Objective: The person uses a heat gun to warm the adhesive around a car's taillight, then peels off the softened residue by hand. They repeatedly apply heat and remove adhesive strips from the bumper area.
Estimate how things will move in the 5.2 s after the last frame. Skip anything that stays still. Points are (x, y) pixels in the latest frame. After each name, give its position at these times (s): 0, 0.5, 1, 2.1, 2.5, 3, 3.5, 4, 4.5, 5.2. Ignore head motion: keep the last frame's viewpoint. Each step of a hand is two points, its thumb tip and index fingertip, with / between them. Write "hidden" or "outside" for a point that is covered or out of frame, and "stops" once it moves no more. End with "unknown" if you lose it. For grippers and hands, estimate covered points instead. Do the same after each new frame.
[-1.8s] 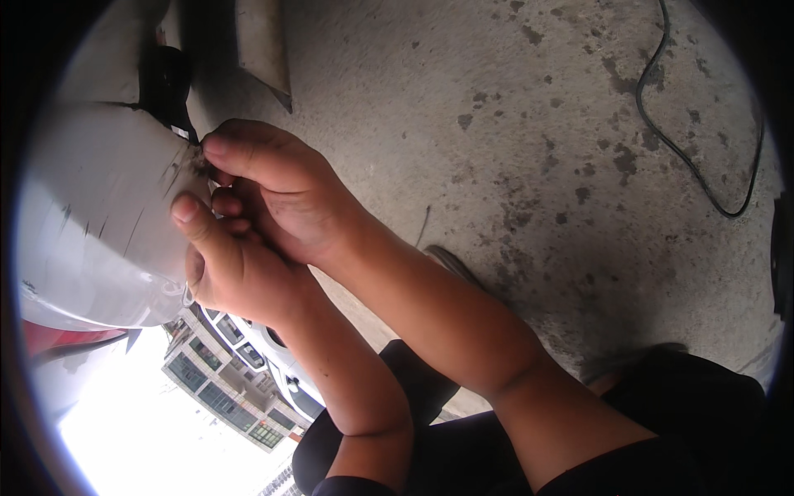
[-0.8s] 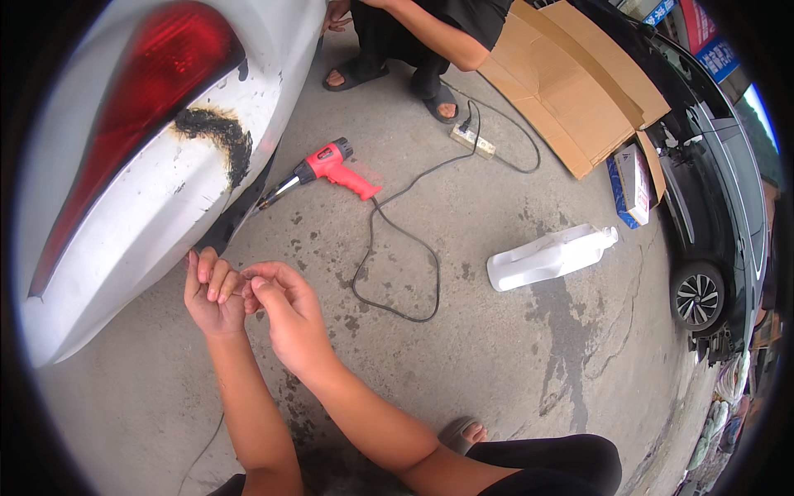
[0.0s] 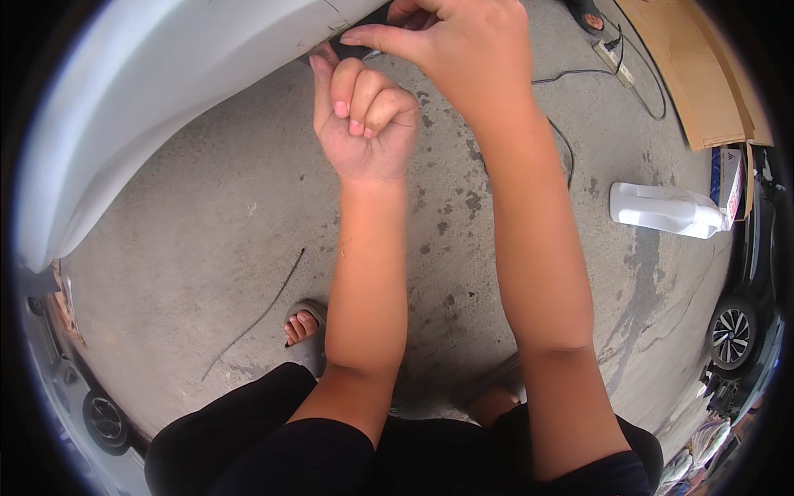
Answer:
left hand: (312, 60)/(315, 53) (302, 47)/(329, 91) (337, 34)/(351, 79) (312, 46)/(303, 73) (278, 69)/(272, 63) (302, 76)/(298, 55) (305, 86)/(293, 112) (309, 56)/(291, 96) (294, 55)/(278, 98) (303, 64)/(311, 101)
right hand: (357, 32)/(407, 16) (343, 26)/(388, 16) (306, 55)/(345, 44) (294, 60)/(330, 49) (350, 36)/(380, 26) (349, 32)/(381, 22) (332, 26)/(345, 35) (306, 44)/(311, 50) (315, 50)/(317, 51) (423, 74)/(399, 72)

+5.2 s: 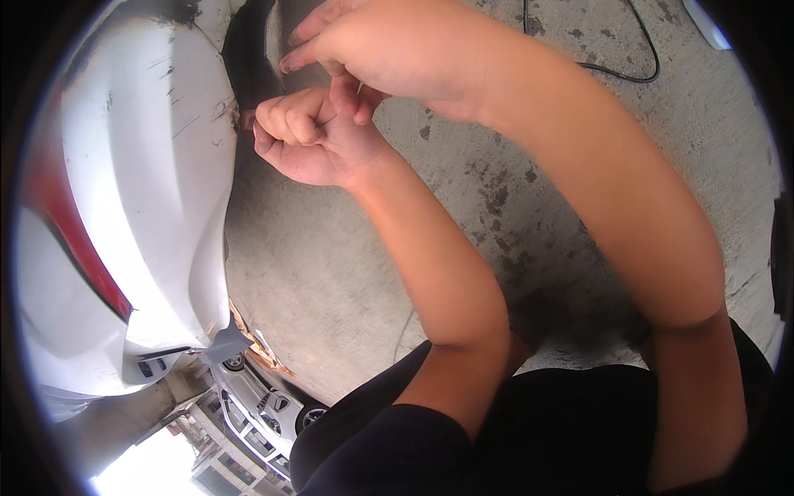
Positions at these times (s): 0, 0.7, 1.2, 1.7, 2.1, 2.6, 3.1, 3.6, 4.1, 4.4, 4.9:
broken gray bumper flap: (274, 37) (274, 37) (254, 66) (226, 89) (215, 97) (224, 87) (221, 83) (226, 78) (230, 80) (226, 75) (233, 66)
left hand: (250, 132)/(290, 139) (237, 154)/(237, 158) (244, 181)/(244, 149) (416, 330)/(407, 264) (380, 324)/(363, 270) (257, 82)/(249, 76) (249, 20)/(262, 4) (239, 47)/(222, 44) (275, 18)/(261, 19) (254, 28)/(240, 36) (257, 30)/(254, 30)
right hand: (310, 57)/(305, 69) (313, 25)/(302, 26) (269, 12)/(255, 65) (257, 40)/(253, 81) (234, 50)/(246, 77) (246, 45)/(258, 64) (234, 66)/(245, 80) (242, 68)/(246, 80) (242, 77)/(248, 80) (242, 78)/(247, 80) (250, 50)/(248, 52)

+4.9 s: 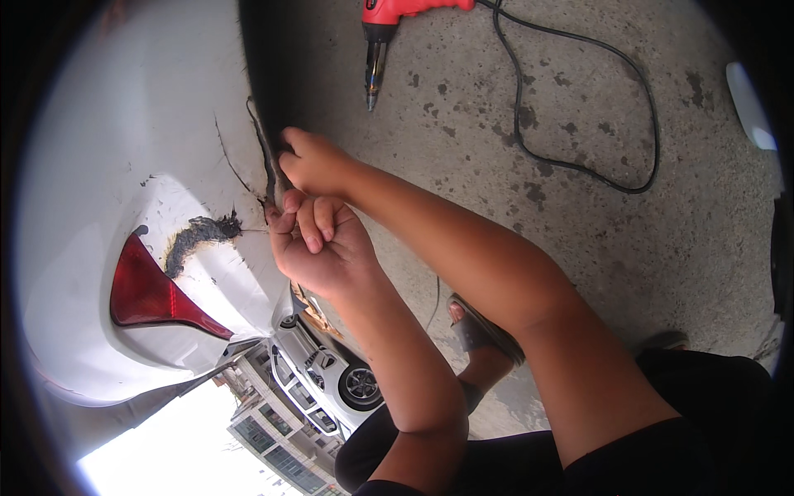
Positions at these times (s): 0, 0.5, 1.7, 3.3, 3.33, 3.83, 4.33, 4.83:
broken gray bumper flap: (273, 167) (275, 162) (289, 155) (277, 159) (278, 160) (281, 159) (270, 157) (271, 146)
left hand: (284, 212)/(281, 210) (281, 218)/(275, 206) (302, 188)/(291, 172) (282, 223)/(278, 222) (284, 224)/(279, 223) (300, 220)/(277, 197) (304, 219)/(270, 182) (303, 214)/(269, 178)
right hand: (282, 161)/(281, 150) (282, 152)/(283, 129) (261, 113)/(296, 120) (265, 100)/(276, 147) (266, 101)/(277, 146) (283, 139)/(290, 150) (240, 122)/(282, 140) (253, 113)/(289, 134)

